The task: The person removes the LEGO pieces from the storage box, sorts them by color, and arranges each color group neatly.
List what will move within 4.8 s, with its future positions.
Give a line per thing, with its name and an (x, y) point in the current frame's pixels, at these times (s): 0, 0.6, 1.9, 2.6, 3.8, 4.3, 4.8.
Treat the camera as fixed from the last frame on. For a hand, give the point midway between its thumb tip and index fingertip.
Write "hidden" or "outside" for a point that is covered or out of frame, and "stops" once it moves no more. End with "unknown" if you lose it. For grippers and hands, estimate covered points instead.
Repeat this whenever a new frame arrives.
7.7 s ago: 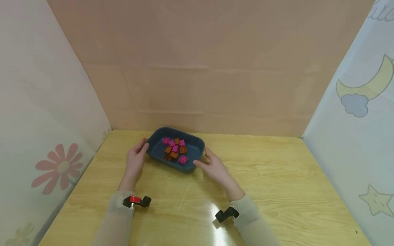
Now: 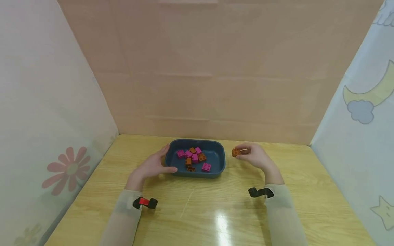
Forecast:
right hand: (239, 154) (238, 158) (238, 158) (239, 158) (228, 146) (192, 164) (194, 167)

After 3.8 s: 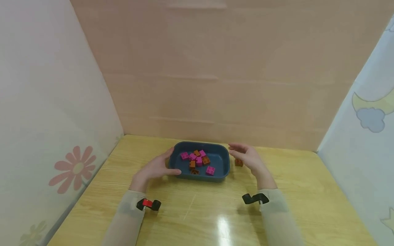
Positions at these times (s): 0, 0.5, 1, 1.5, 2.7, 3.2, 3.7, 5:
brown LEGO brick: (195, 172) (195, 172) (195, 172) (196, 171) (198, 173) (198, 173) (195, 169) (209, 156)
right hand: (233, 149) (196, 167) (198, 170) (198, 169) (201, 172) (200, 174) (198, 171) (212, 158)

